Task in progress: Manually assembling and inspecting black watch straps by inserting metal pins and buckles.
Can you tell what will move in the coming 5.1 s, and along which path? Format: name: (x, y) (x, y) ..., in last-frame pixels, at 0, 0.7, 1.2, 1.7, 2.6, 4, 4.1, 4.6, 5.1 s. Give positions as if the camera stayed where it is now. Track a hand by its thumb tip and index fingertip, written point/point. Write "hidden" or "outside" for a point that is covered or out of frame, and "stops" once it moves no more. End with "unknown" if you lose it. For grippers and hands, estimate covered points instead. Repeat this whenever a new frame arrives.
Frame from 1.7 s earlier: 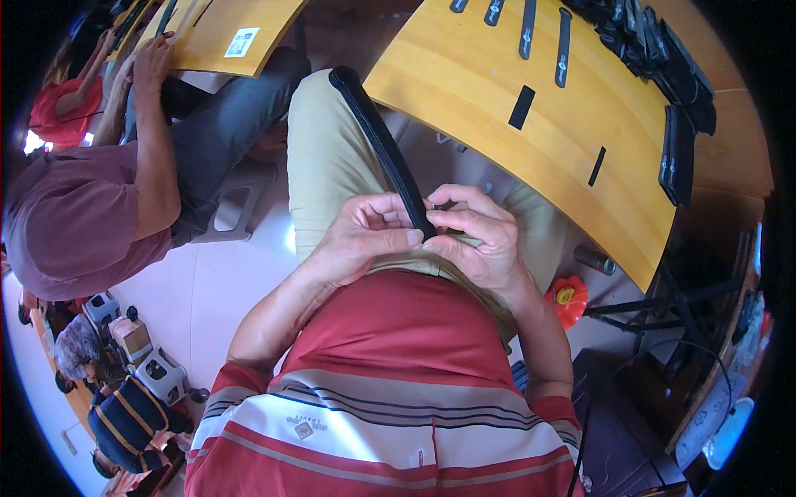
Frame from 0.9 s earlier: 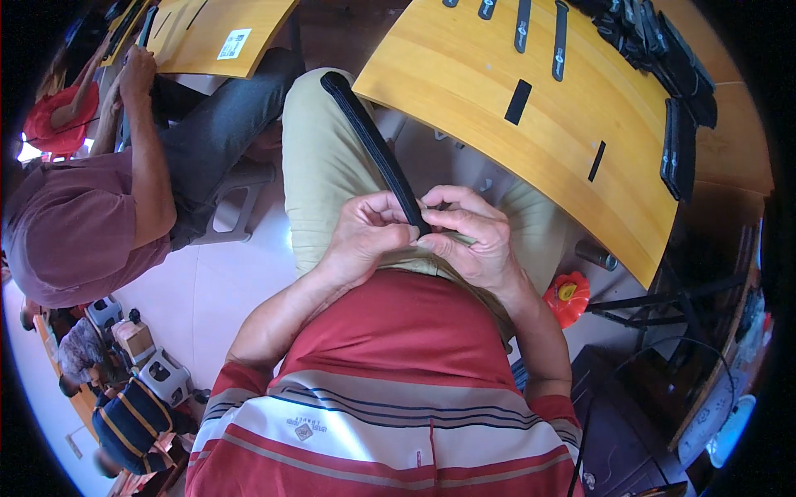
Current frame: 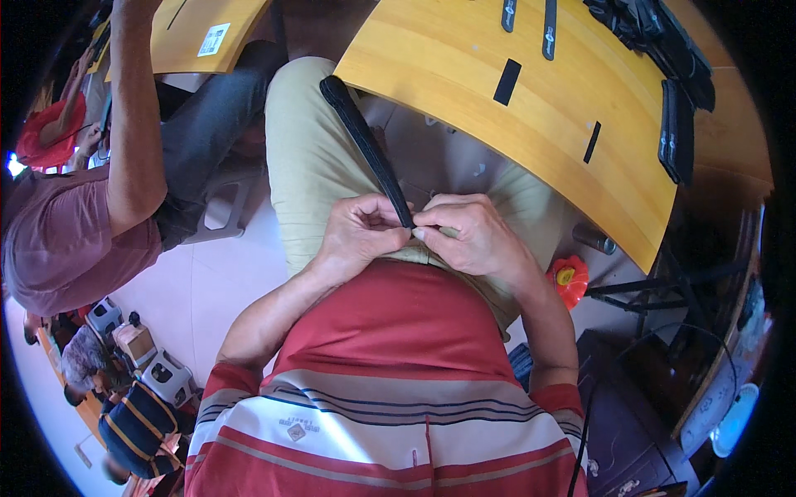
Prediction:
bunch of black straps: (371, 149) (381, 154) (396, 159) (405, 158) (415, 164) (373, 152) (368, 151) (381, 164) (356, 163)
left hand: (406, 233)/(408, 217) (409, 238)/(409, 226) (412, 244)/(410, 232) (413, 244)/(414, 231) (408, 243)/(413, 227) (399, 227)/(406, 218) (400, 223)/(404, 212) (397, 243)/(408, 231) (390, 238)/(398, 224)
right hand: (424, 232)/(420, 222) (425, 232)/(422, 225) (425, 239)/(425, 232) (427, 240)/(424, 233) (425, 241)/(428, 239) (417, 233)/(416, 224) (417, 232)/(413, 220) (411, 249)/(424, 249) (402, 243)/(405, 233)

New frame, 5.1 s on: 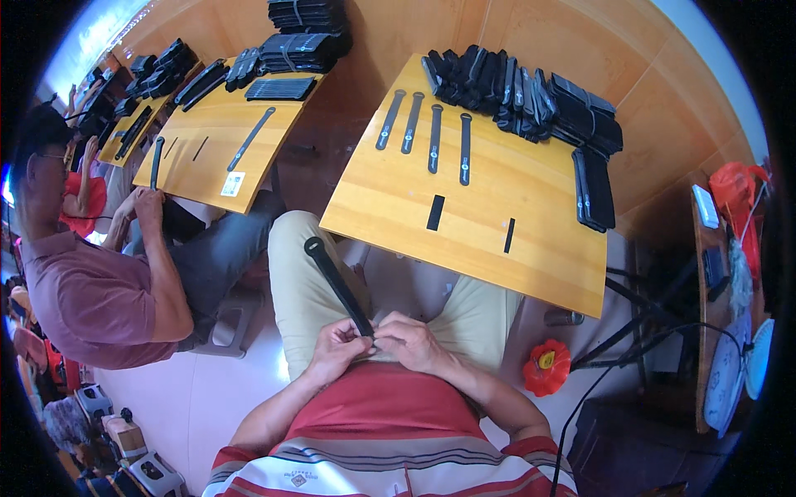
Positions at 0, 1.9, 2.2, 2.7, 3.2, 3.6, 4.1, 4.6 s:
bunch of black straps: (340, 287) (376, 336) (352, 298) (350, 294) (350, 293) (349, 292) (352, 291) (355, 290)
black strap with logo: hidden (606, 208) (553, 176) (544, 154) (528, 160) (509, 164) (495, 172) (488, 164)
left hand: (369, 341)/(374, 330) (334, 375)/(343, 372) (334, 357)/(342, 356) (339, 350)/(348, 349) (341, 350)/(348, 349) (343, 347)/(350, 347) (344, 346)/(352, 345) (347, 344)/(355, 343)
right hand: (378, 343)/(379, 335) (640, 179)/(637, 177) (617, 191)/(616, 184) (586, 190)/(588, 181) (570, 173)/(573, 164) (533, 187)/(531, 181) (496, 208)/(496, 201) (483, 205)/(489, 193)

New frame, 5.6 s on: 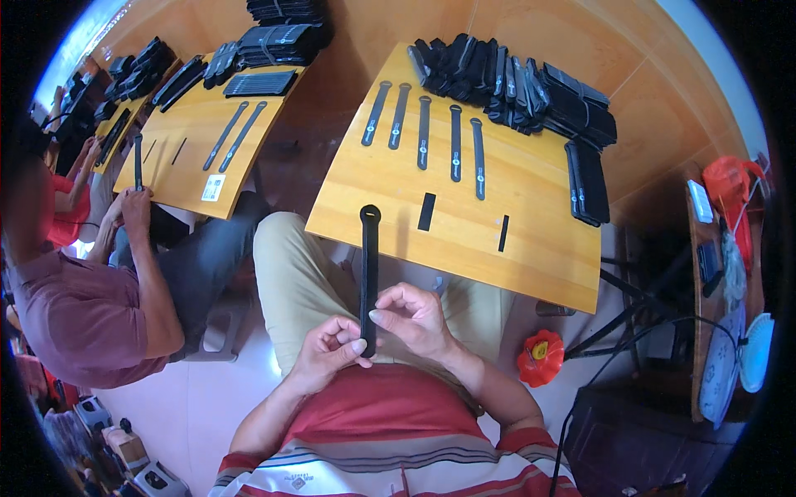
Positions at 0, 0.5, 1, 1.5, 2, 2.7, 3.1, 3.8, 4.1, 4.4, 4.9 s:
bunch of black straps: (369, 281) (345, 264) (341, 263) (340, 269) (337, 266) (340, 271) (339, 279) (333, 286) (335, 286) (320, 290) (328, 298)
left hand: (360, 343)/(360, 334) (359, 336)/(354, 332) (362, 336)/(357, 332) (365, 340)/(359, 335) (361, 334)/(357, 330) (367, 342)/(362, 338) (363, 350)/(356, 344) (355, 354)/(348, 350) (357, 355)/(351, 351) (358, 354)/(352, 349) (348, 357)/(351, 348)
right hand: (374, 314)/(379, 311) (372, 338)/(373, 321) (375, 340)/(373, 326) (375, 342)/(371, 330) (371, 338)/(370, 325) (378, 342)/(379, 336) (375, 349)/(375, 344) (366, 359)/(369, 350) (366, 358)/(368, 346) (370, 349)/(369, 343) (372, 350)/(374, 346)

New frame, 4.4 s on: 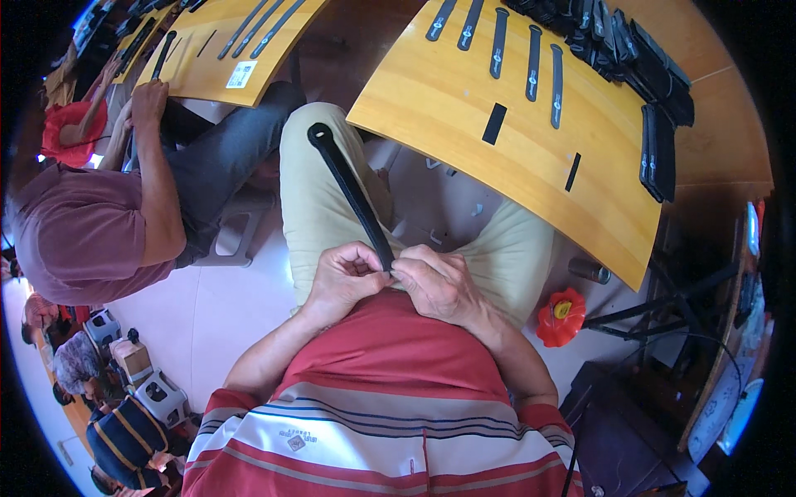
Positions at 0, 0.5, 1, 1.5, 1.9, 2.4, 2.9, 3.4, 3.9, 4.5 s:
bunch of black straps: (353, 195) (361, 205) (338, 210) (344, 208) (352, 209) (361, 209) stops
left hand: (386, 277)/(379, 270) (374, 279)/(379, 269) (381, 278)/(382, 273) (382, 279)/(387, 269) (387, 283)/(393, 273) stops

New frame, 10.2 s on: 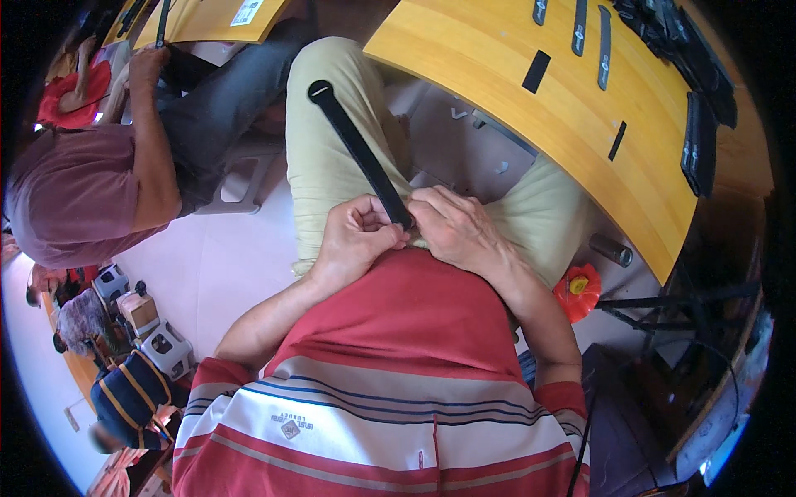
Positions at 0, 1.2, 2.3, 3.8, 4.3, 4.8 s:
bunch of black straps: (361, 154) (346, 148) (339, 158) (387, 162) (384, 153) (367, 156)
black strap with logo: hidden hidden hidden (384, 169) (382, 161) (357, 213)
left hand: (399, 229)/(399, 219) (386, 217)/(386, 211) (377, 219)/(373, 217) (357, 229)/(370, 223) (368, 220)/(377, 217) (342, 228)/(357, 224)
right hand: (424, 218)/(418, 208) (406, 224)/(406, 214) (395, 222)/(394, 213) (386, 219)/(389, 210) (381, 224)/(380, 210) (420, 156)/(418, 163)

